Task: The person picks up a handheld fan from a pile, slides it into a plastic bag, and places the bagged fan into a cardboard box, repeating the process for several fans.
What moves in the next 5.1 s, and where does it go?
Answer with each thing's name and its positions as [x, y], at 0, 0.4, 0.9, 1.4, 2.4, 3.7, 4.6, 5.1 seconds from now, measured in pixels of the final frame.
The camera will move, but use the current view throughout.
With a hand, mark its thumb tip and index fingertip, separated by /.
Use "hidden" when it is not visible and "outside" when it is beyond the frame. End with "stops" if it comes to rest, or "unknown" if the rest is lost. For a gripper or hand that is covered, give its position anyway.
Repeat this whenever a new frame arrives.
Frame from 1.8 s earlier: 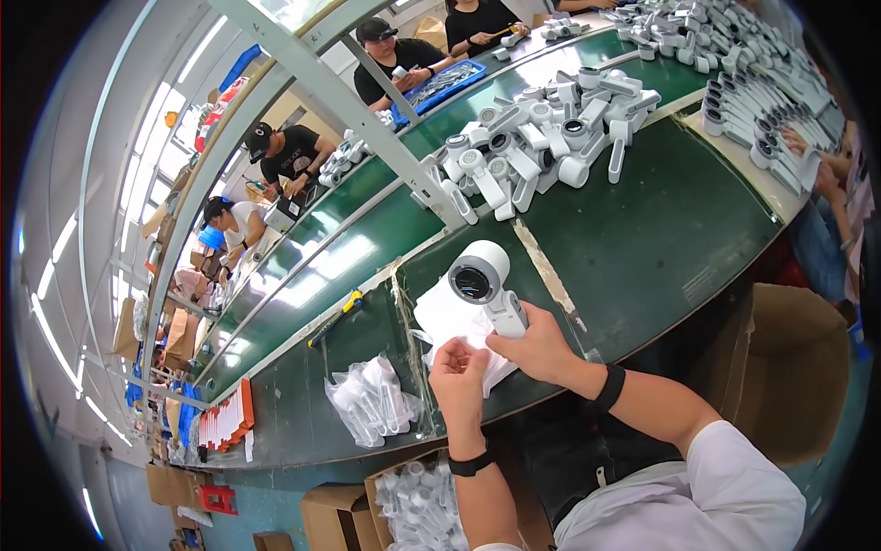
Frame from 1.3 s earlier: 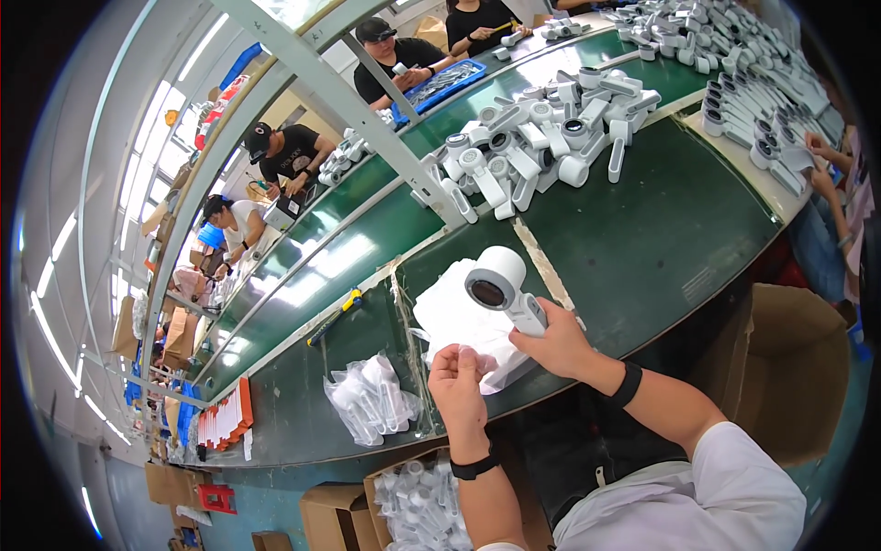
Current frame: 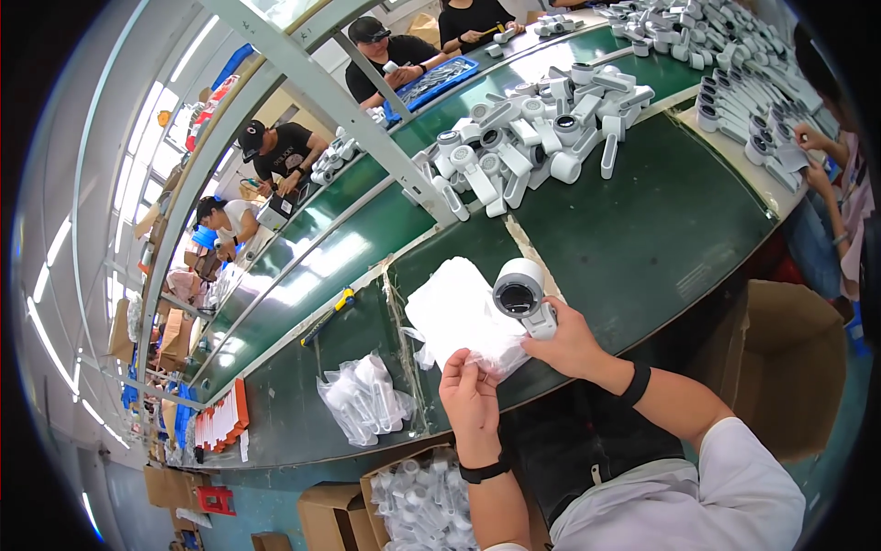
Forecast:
white handheld fan: [526, 299] [548, 376] [530, 364] [528, 315] [396, 422] [329, 415] stops
white handheld fan: [474, 172] [474, 172] [474, 172] [474, 172] [474, 172] [474, 172] [548, 250] [548, 319]
clear plastic bag: [487, 350] [497, 353] [498, 352] [531, 326] [411, 421] [328, 415] stops
left hand: [472, 356]/[474, 349] [485, 345]/[491, 342] [496, 354]/[497, 350] [551, 377]/[550, 372] [427, 447]/[414, 426] [427, 389]/[432, 389] [496, 389]/[478, 373] [486, 376]/[487, 368]
right hand: [522, 344]/[528, 314] [572, 390]/[549, 337] [551, 375]/[535, 333] [535, 346]/[536, 309] [521, 392]/[518, 386] [506, 215]/[515, 192] [559, 294]/[529, 260] [543, 378]/[539, 352]

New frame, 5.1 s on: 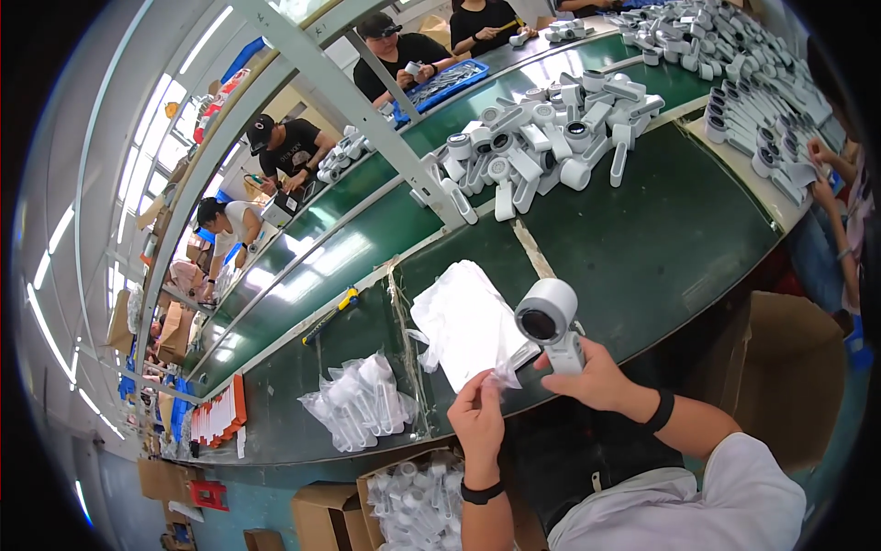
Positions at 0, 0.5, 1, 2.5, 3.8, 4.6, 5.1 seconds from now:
white handheld fan: [555, 325] [541, 346] [536, 330] [540, 366] [534, 363] [296, 451] [317, 426]
clear plastic bag: [493, 362] [502, 373] [498, 374] [513, 354] [537, 358] [297, 451] [317, 427]
left hand: [490, 380]/[491, 372] [496, 378]/[498, 371] [509, 381]/[504, 375] [528, 367]/[505, 353] [543, 402]/[543, 372] [318, 467]/[304, 468] [328, 436]/[316, 437]
right hand: [548, 383]/[544, 358] [525, 392]/[532, 363] [526, 368]/[532, 350] [561, 389]/[550, 349] [563, 353]/[559, 341] [554, 374]/[553, 369] [557, 372]/[557, 370]

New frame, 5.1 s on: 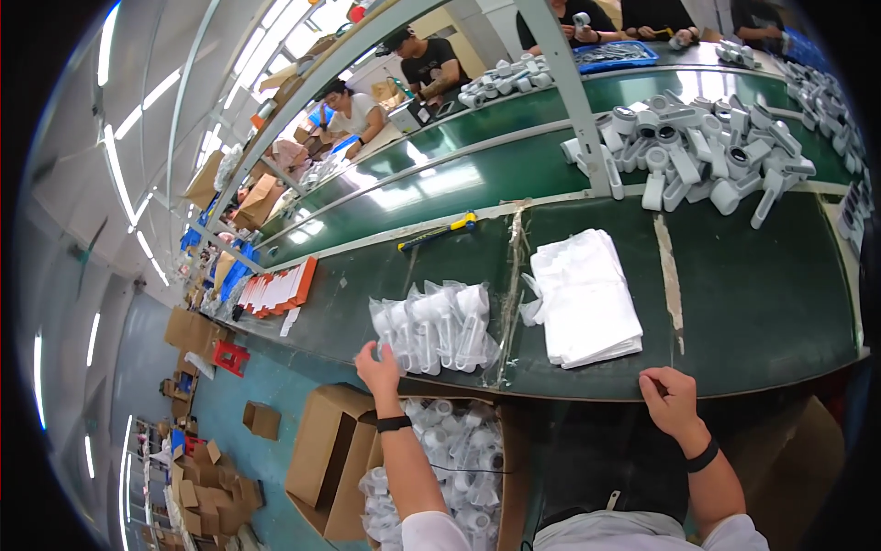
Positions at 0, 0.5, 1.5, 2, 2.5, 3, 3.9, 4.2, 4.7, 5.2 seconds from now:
left hand: [392, 345]/[379, 341] [479, 337]/[437, 328] [466, 344]/[436, 329] [465, 340]/[437, 326] [474, 332]/[437, 325] [462, 333]/[438, 327] [466, 336]/[439, 326] [462, 336]/[438, 327] stops

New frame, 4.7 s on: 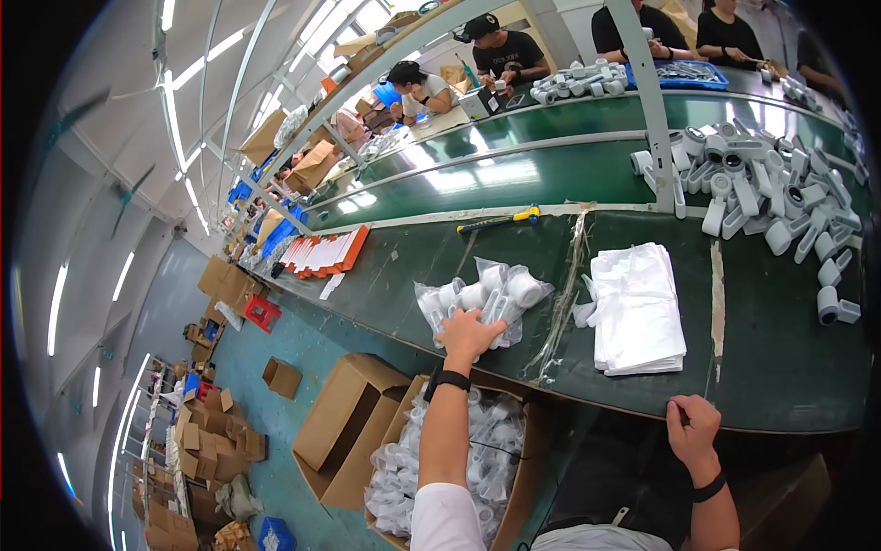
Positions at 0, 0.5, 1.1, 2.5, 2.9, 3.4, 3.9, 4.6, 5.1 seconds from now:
white handheld fan: [834, 307] [834, 307] [834, 307] [834, 307] [834, 307] [834, 307] [834, 307] [826, 360] [735, 368]
bunch of bagged fans: [480, 303] [474, 302] [470, 298] [439, 429] [439, 429] hidden hidden hidden hidden
left hand: [502, 327]/[477, 315] [499, 328]/[475, 318] [496, 330]/[471, 321] [418, 442]/[412, 456] [394, 445]/[395, 454] [472, 349]/[471, 341] [545, 331]/[545, 326] [570, 329]/[569, 323] [648, 340]/[640, 336]

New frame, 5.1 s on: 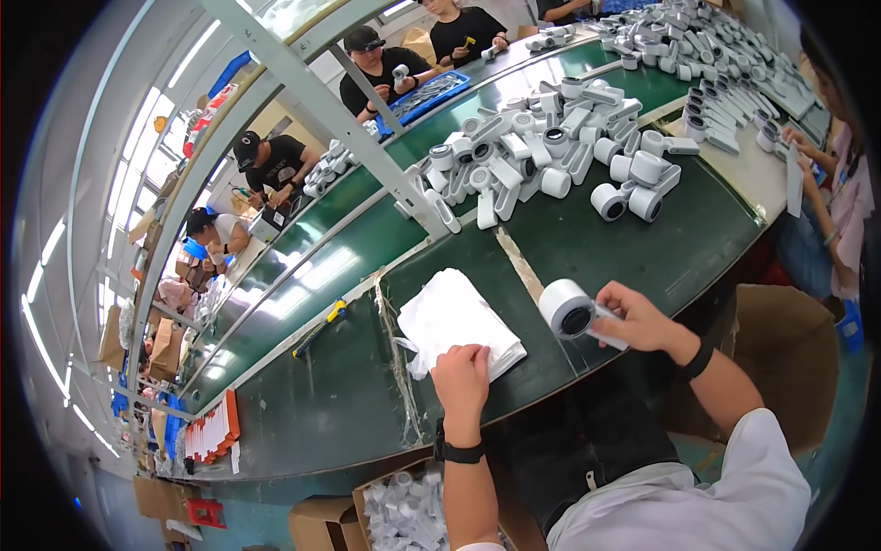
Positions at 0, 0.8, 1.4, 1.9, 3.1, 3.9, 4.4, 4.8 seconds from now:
white handheld fan: [580, 313] [532, 309] [531, 300] [542, 300] [530, 360] [528, 331] [514, 356] [421, 391]
clear plastic bag: [465, 328] [496, 349] [494, 351] [500, 352] [500, 351] [527, 337] [521, 356] [433, 389]
left hand: [486, 349]/[478, 350] [500, 344]/[504, 341] [476, 343]/[487, 341] [476, 350]/[485, 349] [509, 350]/[506, 340] [519, 376]/[501, 357] [525, 387]/[528, 362] [456, 409]/[444, 388]
right hand: [594, 323]/[598, 310] [521, 358]/[528, 327] [522, 345]/[526, 320] [534, 345]/[539, 318] [545, 379]/[531, 346] [531, 343]/[521, 329] [540, 337]/[534, 332] [546, 364]/[539, 358]

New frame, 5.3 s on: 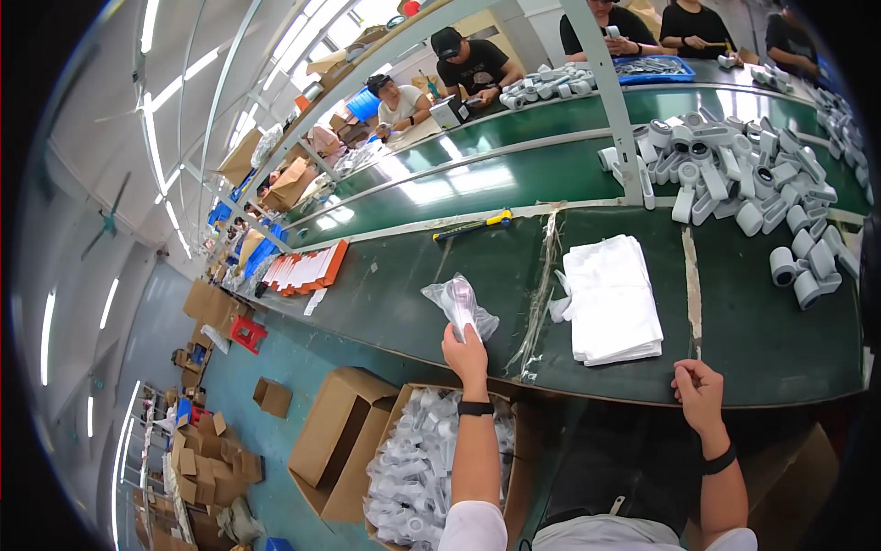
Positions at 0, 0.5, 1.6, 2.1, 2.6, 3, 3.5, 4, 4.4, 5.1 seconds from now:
white handheld fan: [461, 309] [492, 301] stops
white handheld fan: [815, 288] [815, 288] [798, 312] [800, 320] [740, 337] [721, 343] [717, 346] [716, 346] [709, 344] [718, 335]
clear plastic bag: [461, 309] [492, 301] stops
clear plastic bag: hidden hidden hidden [624, 295] [624, 295] [624, 295] [623, 298] [626, 300] [634, 326] [652, 342]
left hand: [470, 321]/[455, 324] [497, 329]/[483, 320] [548, 329]/[543, 323] [625, 332]/[619, 327] [622, 322]/[618, 318] [620, 326]/[617, 320] [616, 323]/[614, 319] [615, 318]/[614, 312] [633, 329]/[634, 328] [640, 333]/[641, 334]
right hand: [681, 368]/[677, 367] [676, 376]/[672, 370] [810, 329]/[818, 314] [788, 349]/[797, 327] [713, 374]/[726, 341] [699, 377]/[708, 354] [697, 381]/[705, 359] [695, 382]/[702, 361] [683, 383]/[693, 357] [690, 370]/[710, 348]

